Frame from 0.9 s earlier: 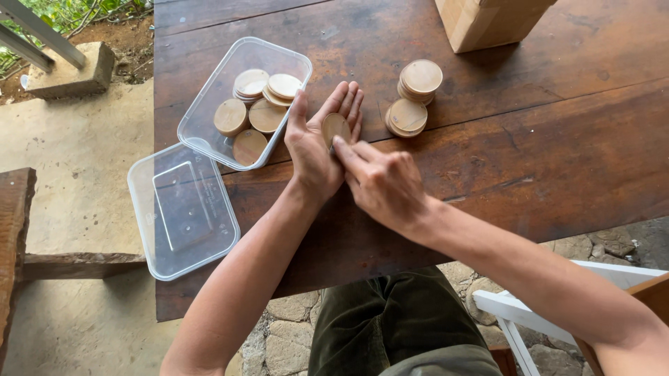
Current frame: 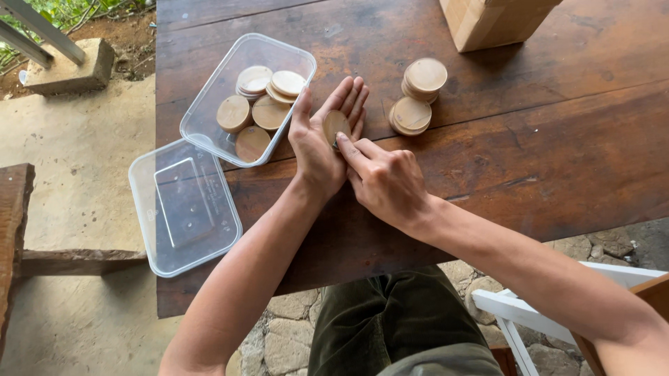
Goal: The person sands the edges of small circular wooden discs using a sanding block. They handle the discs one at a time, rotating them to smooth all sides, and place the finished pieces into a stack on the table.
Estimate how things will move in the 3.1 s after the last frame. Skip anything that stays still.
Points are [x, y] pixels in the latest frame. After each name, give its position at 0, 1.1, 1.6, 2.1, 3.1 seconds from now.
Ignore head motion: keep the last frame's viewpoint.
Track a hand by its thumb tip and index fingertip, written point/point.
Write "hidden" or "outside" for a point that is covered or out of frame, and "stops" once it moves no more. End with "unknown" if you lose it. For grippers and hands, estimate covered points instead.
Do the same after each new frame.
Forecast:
round wooden disc: [336, 127] [348, 129] [421, 105] [415, 110] [404, 113]
maroon and blue sanding block: hidden [370, 117] [451, 86] [444, 93] [411, 124]
left hand: [303, 90]/[351, 77] [299, 84]/[357, 75] [369, 103]/[378, 91] [386, 127]/[389, 96] [281, 109]/[284, 80]
right hand: [349, 166]/[332, 134] [339, 148]/[352, 84] [424, 100]/[446, 75] [420, 104]/[438, 78] [398, 130]/[400, 111]

